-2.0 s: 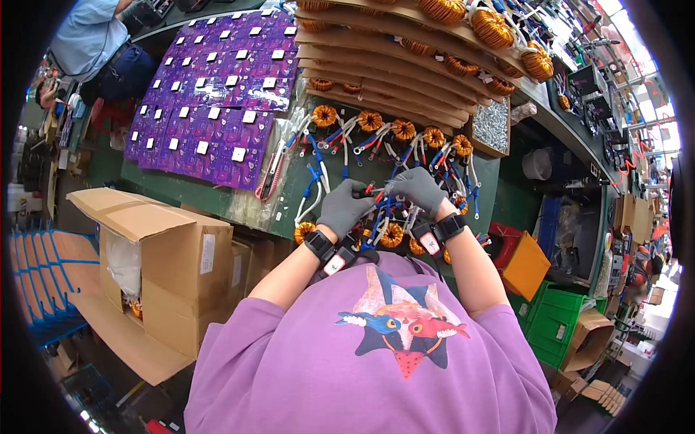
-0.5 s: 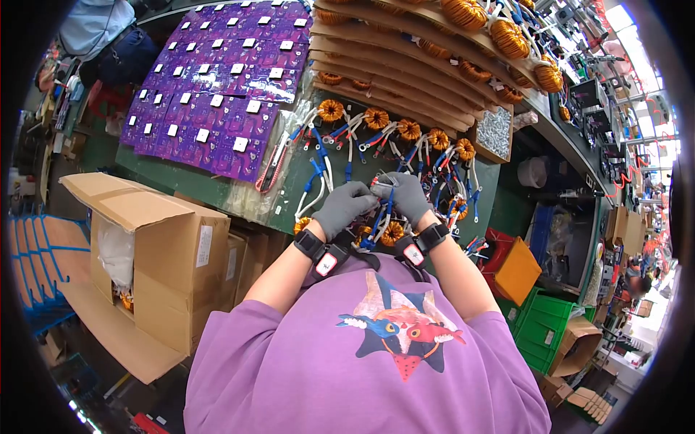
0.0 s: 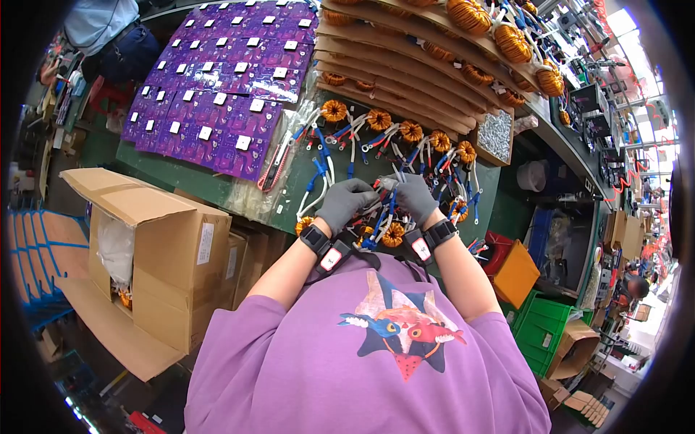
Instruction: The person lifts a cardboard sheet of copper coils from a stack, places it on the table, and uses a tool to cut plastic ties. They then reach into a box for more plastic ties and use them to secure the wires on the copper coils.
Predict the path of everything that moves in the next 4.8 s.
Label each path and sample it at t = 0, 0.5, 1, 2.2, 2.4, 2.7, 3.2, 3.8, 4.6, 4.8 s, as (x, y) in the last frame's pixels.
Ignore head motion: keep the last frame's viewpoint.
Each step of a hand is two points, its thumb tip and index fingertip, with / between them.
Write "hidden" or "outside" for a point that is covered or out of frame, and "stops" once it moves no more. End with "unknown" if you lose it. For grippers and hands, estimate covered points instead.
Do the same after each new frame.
bunch of white plastic ties: (395, 176) (393, 174) (424, 168) (414, 155) (391, 160) (385, 156) (371, 160) (353, 155) (365, 155) (369, 155)
copper coil with wire leads: (333, 111) (333, 111) (333, 111) (325, 155) stops
copper coil with wire leads: (359, 224) (354, 216) (349, 207) stops
left hand: (374, 197)/(372, 194) (376, 193)/(370, 183) (325, 137)/(332, 130) (363, 167)/(355, 163) (360, 187)/(354, 170) (349, 174)/(343, 161) (350, 173)/(342, 159) (343, 171)/(341, 157) (335, 166)/(339, 163) (341, 169)/(341, 161)
right hand: (382, 180)/(379, 185) (378, 183)/(381, 184) (418, 169)/(415, 169) (400, 162)/(398, 161) (380, 166)/(382, 172) (373, 161)/(380, 168) (363, 170)/(371, 174) (347, 165)/(354, 162) (361, 163)/(357, 166) (358, 159)/(355, 162)

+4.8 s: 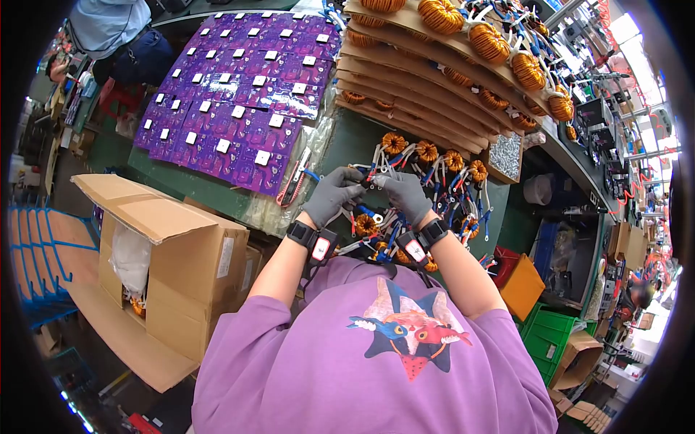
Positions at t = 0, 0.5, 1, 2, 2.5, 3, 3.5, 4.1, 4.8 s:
bunch of white plastic ties: (389, 176) (396, 174) (381, 179) (456, 195) (430, 177) (416, 170) (402, 166) stops
copper coil with wire leads: (393, 143) (393, 143) (393, 143) (383, 158) (381, 160) (378, 161) (379, 161) stops
left hand: (361, 188)/(361, 180) (366, 191)/(364, 190) (372, 195)/(371, 178) (380, 178)/(381, 171) (391, 186)/(385, 169) (391, 181)/(380, 165) (390, 178)/(380, 162) (389, 179)/(384, 163) (385, 175)/(380, 169)
right hand: (378, 179)/(375, 182) (380, 182)/(377, 181) (370, 191)/(369, 187) (445, 198)/(441, 199) (415, 184)/(412, 182) (401, 173)/(399, 174) (389, 177)/(391, 179) (392, 175)/(392, 175) (388, 172)/(396, 173)

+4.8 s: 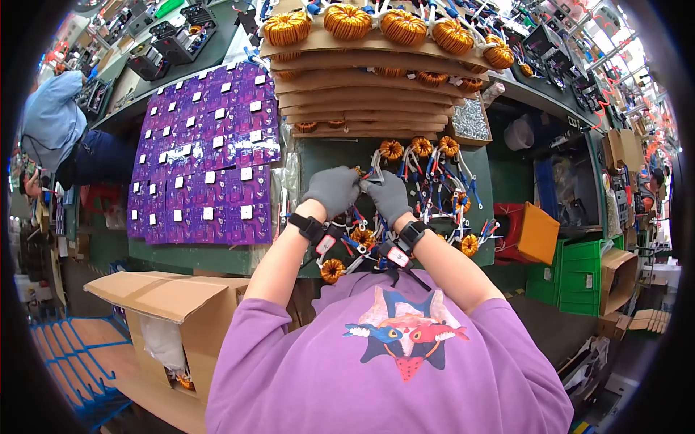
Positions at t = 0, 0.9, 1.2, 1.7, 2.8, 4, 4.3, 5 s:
bunch of white plastic ties: (377, 170) (380, 170) (382, 173) (382, 175) (342, 147) (415, 189) (436, 184) (424, 175)
copper coil with wire leads: (391, 150) (391, 150) (391, 150) (391, 150) hidden (378, 174) stops
left hand: (359, 188)/(353, 184) (351, 174)/(354, 181) (356, 189)/(358, 184) (357, 184)/(354, 181) (346, 196)/(355, 189) (394, 198)/(395, 179) (390, 190)/(387, 176) (389, 188)/(385, 172)
right hand: (362, 183)/(369, 181) (367, 177)/(368, 179) (372, 173)/(367, 180) (371, 176)/(367, 182) (360, 149)/(361, 146) (411, 189)/(411, 188) (422, 188)/(422, 187) (409, 183)/(409, 185)

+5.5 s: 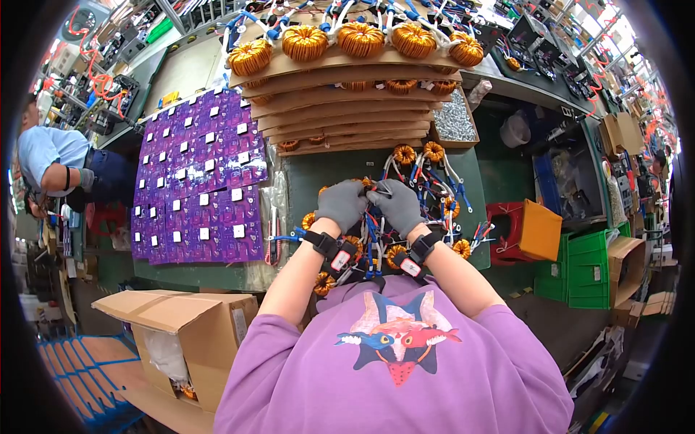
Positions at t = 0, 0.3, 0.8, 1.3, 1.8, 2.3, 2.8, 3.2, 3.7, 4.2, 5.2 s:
bunch of white plastic ties: (382, 191) (393, 186) (392, 188) (395, 185) (447, 198) (479, 213) (460, 194) (454, 208) (449, 207) (455, 203) (431, 205)
copper coil with wire leads: (404, 154) (404, 154) (404, 154) (404, 154) (404, 154) (369, 186) (388, 198) (392, 199) stops
left hand: (362, 199)/(359, 192) (368, 199)/(366, 203) (375, 195)/(365, 196) (373, 195)/(372, 181) (396, 185)/(399, 176) (395, 171)/(389, 166) (419, 215)/(416, 205) (421, 217)/(417, 205) (422, 218)/(417, 204) (419, 218)/(413, 205) (417, 222)/(413, 224)
right hand: (371, 195)/(376, 189) (375, 187)/(377, 187) (382, 184)/(376, 189) (375, 192)/(376, 189) (444, 197)/(435, 195) (474, 212)/(468, 213) (468, 195)/(462, 192) (446, 214)/(444, 214) (441, 211)/(440, 212) (445, 209)/(445, 208) (419, 212)/(422, 209)

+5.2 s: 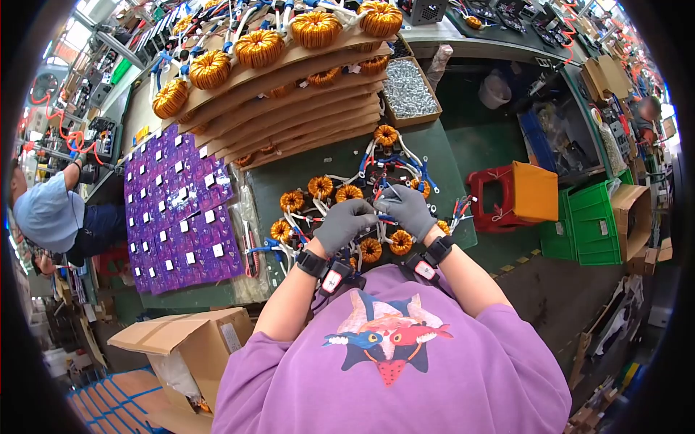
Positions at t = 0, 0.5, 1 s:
right hand: (377, 203)/(383, 198) (388, 193)/(385, 197) (389, 194)/(384, 195)

